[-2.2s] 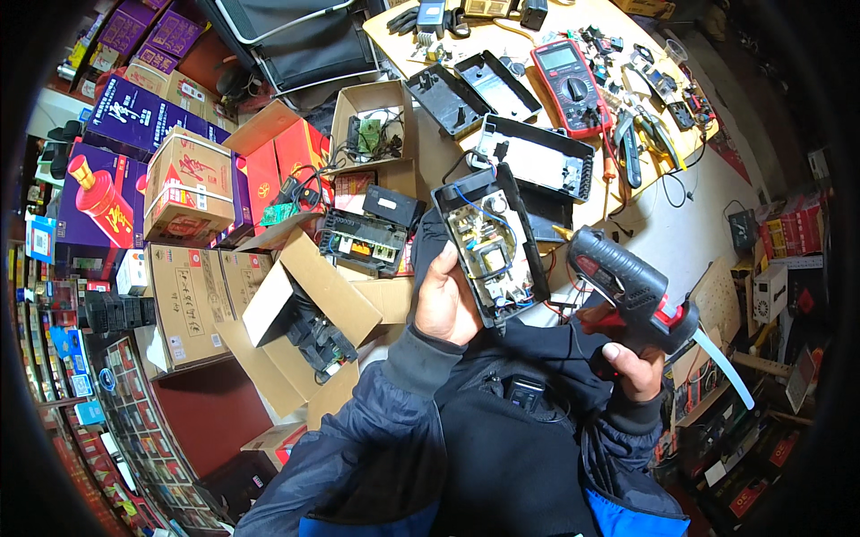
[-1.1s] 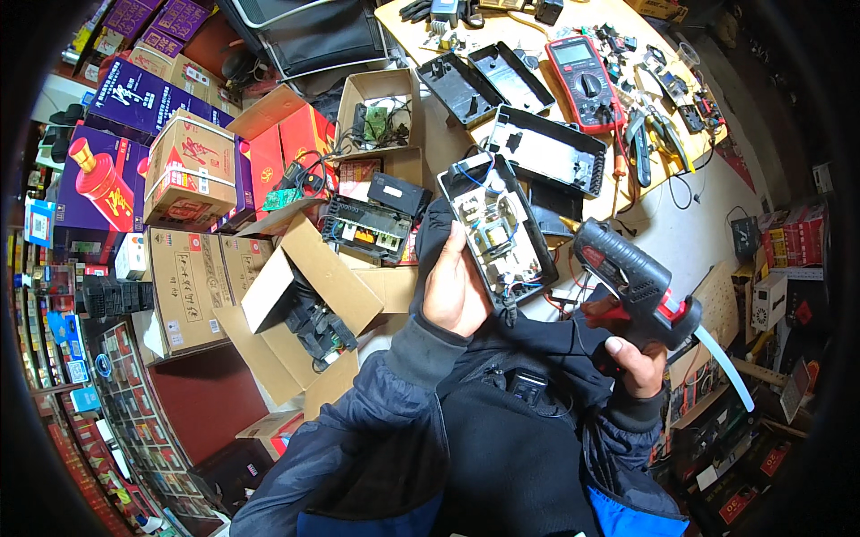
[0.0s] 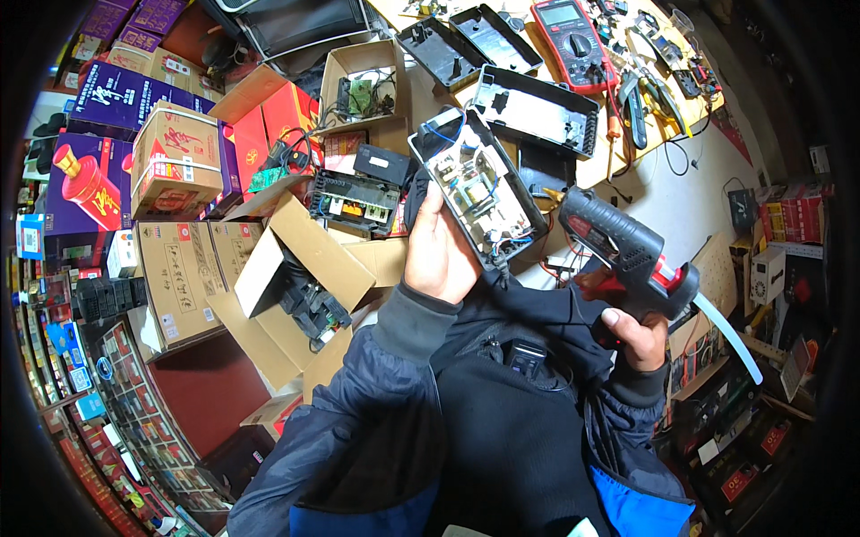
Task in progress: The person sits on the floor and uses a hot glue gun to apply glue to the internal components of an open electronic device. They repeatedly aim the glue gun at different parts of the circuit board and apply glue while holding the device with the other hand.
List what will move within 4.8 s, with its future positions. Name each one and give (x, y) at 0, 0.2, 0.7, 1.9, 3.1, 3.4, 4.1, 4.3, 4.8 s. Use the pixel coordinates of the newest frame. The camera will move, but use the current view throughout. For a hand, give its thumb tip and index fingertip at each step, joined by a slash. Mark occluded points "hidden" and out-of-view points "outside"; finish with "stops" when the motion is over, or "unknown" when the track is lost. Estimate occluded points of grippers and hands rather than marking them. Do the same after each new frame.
open black charger case with circuit board: (477, 189) (471, 188) (468, 186) (466, 187) (458, 185) (459, 183) (469, 184) (468, 185) hidden
black and red hot glue gun: (626, 255) (604, 277) (587, 285) (600, 277) (621, 266) (631, 256) (649, 241) stops
left hand: (430, 181)/(475, 161) (422, 181)/(468, 160) (412, 180)/(461, 161) (414, 184)/(467, 163) (399, 185)/(455, 160) (397, 184)/(453, 159) (407, 183)/(458, 157) (408, 182)/(461, 157) unknown
right hand: (613, 319)/(603, 270) (601, 340)/(589, 282) (583, 348)/(576, 286) (591, 340)/(583, 274) (607, 335)/(593, 278) (617, 324)/(604, 267) (642, 299)/(622, 256) stops

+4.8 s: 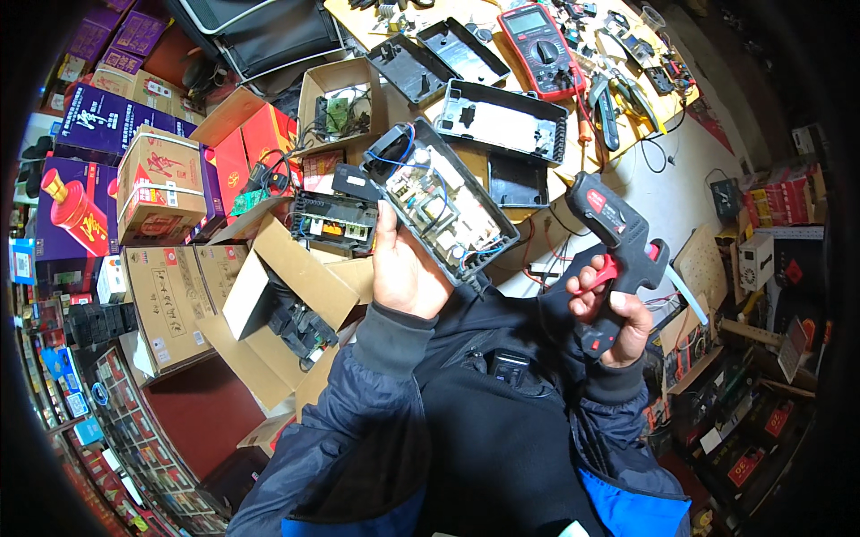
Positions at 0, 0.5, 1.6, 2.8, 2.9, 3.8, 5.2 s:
black and red hot glue gun: (622, 240) (623, 242) (616, 245) (611, 246) (610, 247) (609, 248) (612, 265)
right hand: (616, 299)/(594, 258) (618, 303)/(596, 266) (607, 311)/(583, 263) (601, 309)/(578, 268) (601, 309)/(577, 268) (598, 311)/(576, 271) (608, 329)/(590, 274)

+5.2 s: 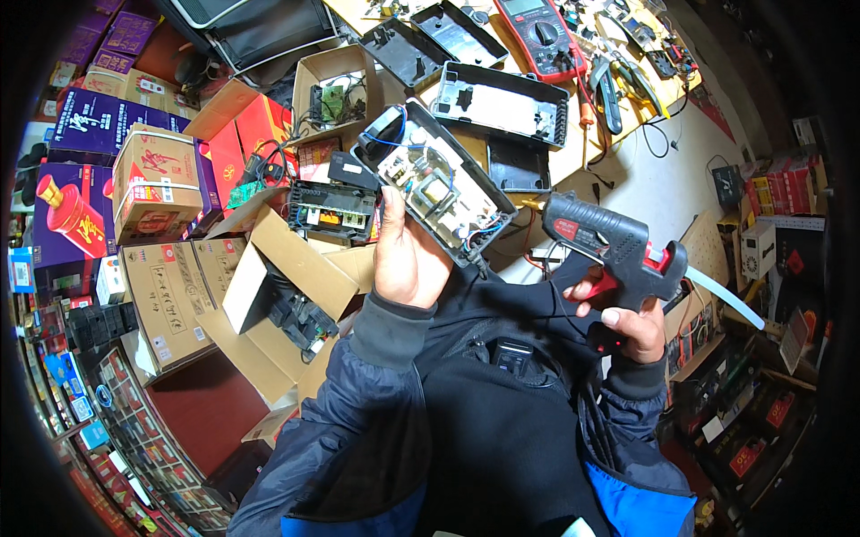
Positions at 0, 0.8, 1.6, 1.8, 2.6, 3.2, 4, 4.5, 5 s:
open black charger case with circuit board: (435, 183) (438, 185) (445, 185) (446, 185) (453, 187) (452, 186) (490, 128) (486, 160) (476, 192)
black and red hot glue gun: (617, 252) (604, 257) (627, 245) (635, 245) (639, 240) (638, 237) (662, 188) (653, 201) (643, 208)
right hand: (613, 318)/(594, 262) (596, 317)/(584, 277) (622, 310)/(600, 278) (632, 310)/(607, 277) (631, 312)/(604, 260) (631, 307)/(603, 259) (652, 250)/(625, 194) (641, 264)/(619, 210) (629, 272)/(608, 219)

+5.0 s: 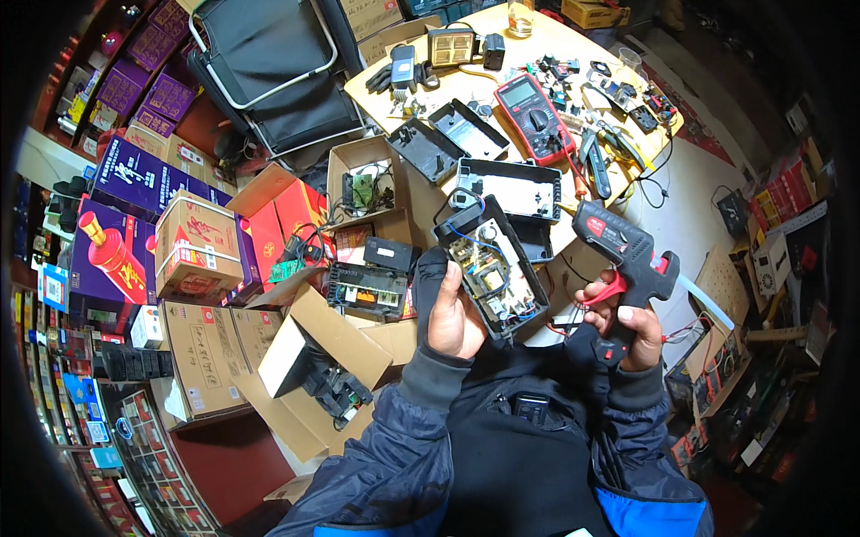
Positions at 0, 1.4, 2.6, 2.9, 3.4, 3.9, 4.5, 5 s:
open black charger case with circuit board: (490, 266) (496, 288) (488, 287) (488, 286) (481, 282) (470, 275) (460, 275) (451, 277)
black and red hot glue gun: (632, 256) (584, 280) (598, 279) (598, 279) (609, 275) (625, 285) (604, 302) (575, 335)
left hand: (447, 264)/(485, 245) (451, 282)/(496, 265) (484, 295)/(493, 275) (482, 294)/(493, 274) (477, 289)/(483, 269) (452, 277)/(464, 258) (419, 274)/(450, 254) (412, 285)/(441, 262)
right hand: (626, 314)/(604, 273) (587, 329)/(557, 293) (598, 332)/(568, 290) (598, 332)/(567, 290) (608, 333)/(578, 287) (621, 346)/(592, 301) (603, 362)/(581, 313) (583, 385)/(564, 333)

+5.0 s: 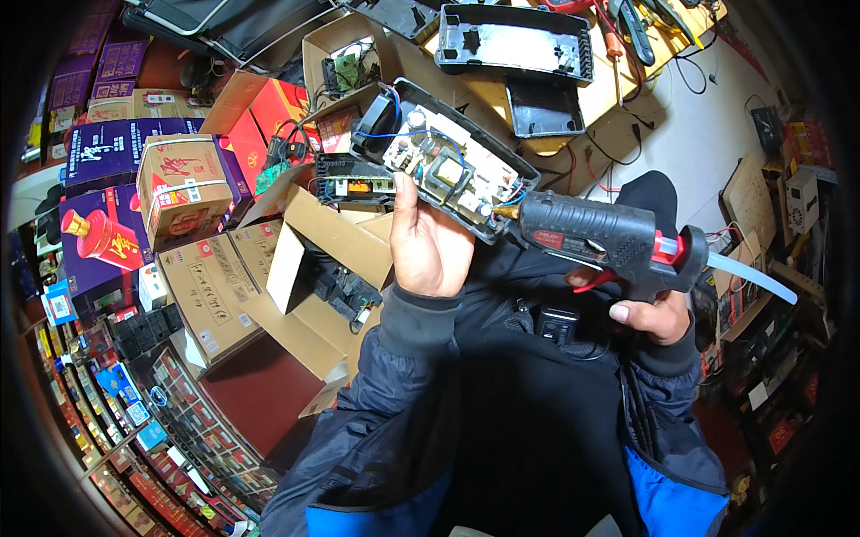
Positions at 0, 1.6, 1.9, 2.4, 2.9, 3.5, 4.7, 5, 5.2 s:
black and red hot glue gun: (615, 244) (611, 246) (611, 244) (627, 231) (602, 249) (579, 265) (583, 262) (610, 245) (648, 219)
left hand: (393, 177)/(431, 140) (376, 190)/(427, 151) (381, 189)/(427, 150) (381, 185)/(422, 148) (383, 183)/(427, 144) unknown
right hand: (622, 315)/(600, 238) (614, 316)/(591, 243) (616, 312)/(591, 245) (627, 306)/(602, 240) (611, 314)/(586, 247) (583, 321)/(566, 271) (586, 320)/(574, 270) (610, 315)/(588, 251) (650, 305)/(619, 244)

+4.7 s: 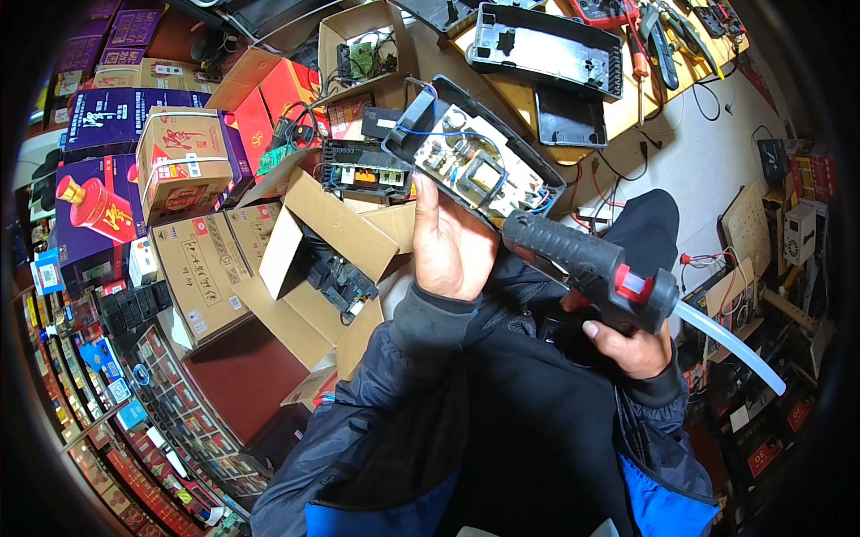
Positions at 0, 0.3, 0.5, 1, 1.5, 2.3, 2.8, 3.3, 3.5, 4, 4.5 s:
open black charger case with circuit board: (474, 157) (474, 159) (482, 161) (486, 162) (492, 127) (538, 58) (538, 65) (528, 64) stops
black and red hot glue gun: (593, 273) (622, 258) (660, 237) (681, 221) (730, 180) (735, 92) (732, 91) (731, 86) (728, 94) (715, 93) (715, 98)
left hand: (407, 177)/(459, 140) (412, 174)/(456, 138) (421, 169)/(462, 134) (422, 169)/(466, 135) (410, 130)/(470, 94) (452, 42)/(519, 18) (464, 54)/(520, 26) (452, 57)/(510, 25) (449, 58)/(507, 26) (453, 62)/(508, 31) (455, 64)/(509, 35)
right hand: (591, 330)/(583, 279) (617, 326)/(600, 262) (656, 319)/(630, 258) (681, 302)/(653, 247) (720, 260)/(701, 194) (724, 157)/(702, 90) (724, 159)/(700, 93) (724, 163)/(692, 91) (722, 172)/(689, 98) (709, 165)/(677, 116) (709, 174)/(676, 121)

